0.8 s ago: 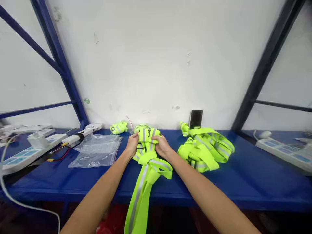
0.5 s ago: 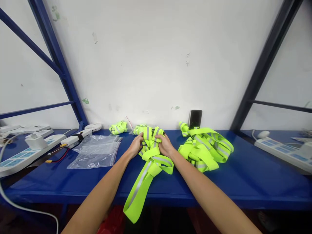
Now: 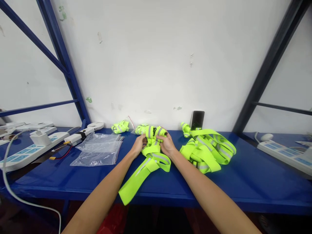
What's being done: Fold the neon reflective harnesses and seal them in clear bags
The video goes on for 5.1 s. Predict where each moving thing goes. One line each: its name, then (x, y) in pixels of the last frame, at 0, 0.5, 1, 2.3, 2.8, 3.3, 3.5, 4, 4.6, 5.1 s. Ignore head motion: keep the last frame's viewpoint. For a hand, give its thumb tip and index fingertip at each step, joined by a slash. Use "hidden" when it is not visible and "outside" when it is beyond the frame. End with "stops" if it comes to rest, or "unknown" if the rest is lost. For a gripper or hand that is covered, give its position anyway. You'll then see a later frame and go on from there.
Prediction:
neon yellow reflective harness: (153, 150) (153, 151) (146, 141) (154, 142) (148, 139) (153, 136) (155, 136) (161, 139) (157, 140) (156, 139)
left hand: (147, 134)/(151, 136) (146, 131)/(155, 136) (145, 132)/(142, 125) (152, 138)/(154, 133) (147, 137)/(142, 127) (145, 141)/(147, 133) (145, 142)/(151, 134) (155, 150)/(160, 147) (158, 146)/(160, 139) (151, 141)/(156, 139)
right hand: (157, 136)/(161, 127) (155, 142)/(153, 134) (153, 134)/(148, 136) (160, 141)/(159, 133) (153, 140)/(153, 132) (159, 131)/(153, 134) (162, 129)/(155, 131) (162, 130)/(159, 133) (156, 138)/(157, 134) (156, 137)/(161, 133)

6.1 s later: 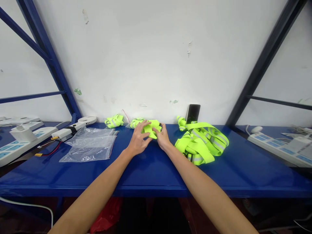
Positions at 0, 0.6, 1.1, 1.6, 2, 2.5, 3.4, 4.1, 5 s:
neon yellow reflective harness: (153, 129) (146, 132) (150, 134) (148, 136) (145, 136) (144, 136) (147, 133) (142, 134) (136, 140)
clear zip bag: (89, 150) (89, 150) (89, 150) (89, 150) (86, 149) (113, 132) (124, 138) (123, 140) (123, 144)
left hand: (151, 136)/(152, 137) (142, 130)/(142, 126) (146, 132)/(147, 125) (137, 133)/(137, 122) (116, 149)/(114, 138) (134, 133)/(138, 127) (147, 144)/(143, 123) (145, 145)/(142, 125) (146, 143)/(147, 129)
right hand: (153, 128)/(158, 124) (149, 131)/(150, 124) (146, 132)/(150, 125) (146, 132)/(151, 126) (145, 132)/(149, 127) (142, 131)/(147, 127) (147, 130)/(152, 124) (145, 134)/(145, 125) (142, 132)/(139, 136)

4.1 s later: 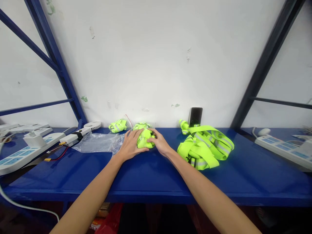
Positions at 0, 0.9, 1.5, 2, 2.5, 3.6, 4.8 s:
neon yellow reflective harness: (145, 138) (139, 144) (126, 157) stops
clear zip bag: (127, 144) (127, 149) (130, 156) (131, 153) (131, 152) (131, 153) (133, 154)
left hand: (148, 149)/(144, 130) (149, 148)/(149, 133) (146, 139)/(149, 133) (140, 139)/(139, 143) (138, 136)/(138, 140) (140, 136)/(138, 141) (143, 140)/(142, 143)
right hand: (148, 139)/(148, 130) (144, 137)/(142, 140) (144, 140)/(136, 144) (143, 147)/(144, 149) (144, 148)/(144, 149) (142, 149)/(143, 149) (145, 145)/(144, 150)

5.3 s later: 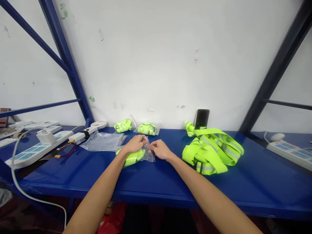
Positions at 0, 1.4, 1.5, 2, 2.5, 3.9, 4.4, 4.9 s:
neon yellow reflective harness: (132, 157) (131, 155) (131, 155) (131, 151) (166, 128) stops
clear zip bag: (137, 154) (136, 151) (136, 151) (135, 146) (169, 128) stops
neon yellow reflective harness: (203, 157) (203, 157) (203, 157) (203, 157) (203, 157) hidden (146, 150) (131, 164)
left hand: (146, 141)/(146, 144) (144, 135)/(143, 142) (144, 135)/(143, 142) (134, 127)/(137, 128) (144, 138)/(147, 138) unknown
right hand: (149, 146)/(148, 151) (150, 151)/(151, 154) (150, 152)/(151, 155) (148, 143)/(147, 147) (172, 123)/(170, 124) (165, 131)/(166, 117) (141, 167)/(136, 163) (145, 139)/(144, 135)

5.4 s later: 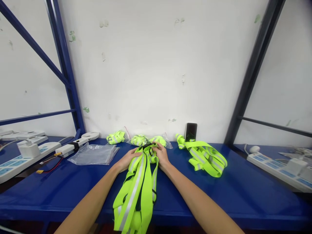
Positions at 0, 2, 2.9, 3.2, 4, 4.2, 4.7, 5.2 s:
neon yellow reflective harness: (139, 182) (142, 185) (140, 183) (139, 181) (139, 183) (138, 184) (135, 187) (137, 183)
left hand: (143, 153)/(145, 149) (147, 152)/(148, 145) (143, 152)/(142, 145) (143, 152)/(142, 147) (146, 152)/(142, 142) (145, 152)/(141, 143) (143, 153)/(139, 148) (145, 149)/(147, 143)

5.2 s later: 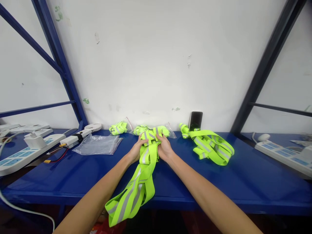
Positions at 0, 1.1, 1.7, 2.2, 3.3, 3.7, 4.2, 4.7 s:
neon yellow reflective harness: (142, 172) (135, 165) (136, 163) (135, 163) (142, 155) (141, 152) (142, 149) (142, 149)
left hand: (149, 140)/(150, 133) (146, 140)/(143, 132) (141, 144)/(143, 133) (141, 144)/(141, 135) (149, 142)/(147, 133) (147, 143)/(143, 130) stops
right hand: (156, 133)/(156, 129) (154, 134)/(149, 135) (151, 141)/(149, 138) (150, 144)/(148, 134) (153, 139)/(155, 130) (152, 141)/(153, 132) (154, 135)/(150, 134) (154, 136)/(150, 133)

